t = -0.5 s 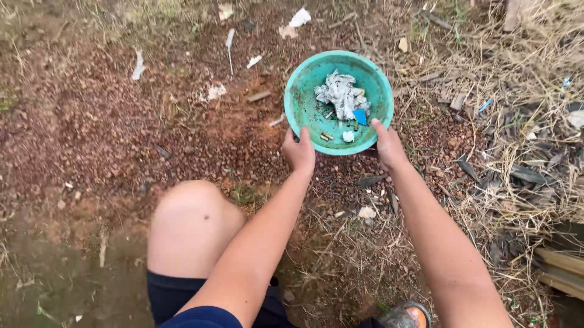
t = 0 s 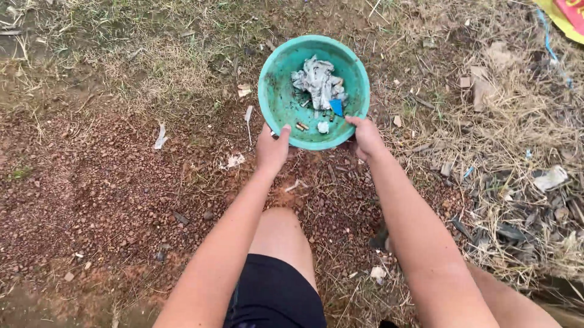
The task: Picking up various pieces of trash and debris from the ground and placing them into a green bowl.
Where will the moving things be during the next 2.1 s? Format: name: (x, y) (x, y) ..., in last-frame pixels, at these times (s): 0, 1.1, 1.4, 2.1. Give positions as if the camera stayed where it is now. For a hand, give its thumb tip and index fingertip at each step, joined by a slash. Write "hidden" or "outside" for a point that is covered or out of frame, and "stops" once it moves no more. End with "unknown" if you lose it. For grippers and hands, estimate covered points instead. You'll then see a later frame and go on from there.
green plastic bowl: (314, 92) (265, 135) (271, 132) (351, 35)
crumpled white and tan paper scraps: hidden (311, 95) (300, 81) hidden
white tissue strip: (161, 138) (161, 138) (161, 138) (292, 66)
left hand: (286, 127)/(281, 124) (264, 165)/(257, 162) (270, 162)/(263, 159) (281, 92)/(282, 93)
right hand: (347, 116)/(339, 116) (308, 114)/(310, 94) (303, 84)/(305, 85) (482, 30)/(459, 33)

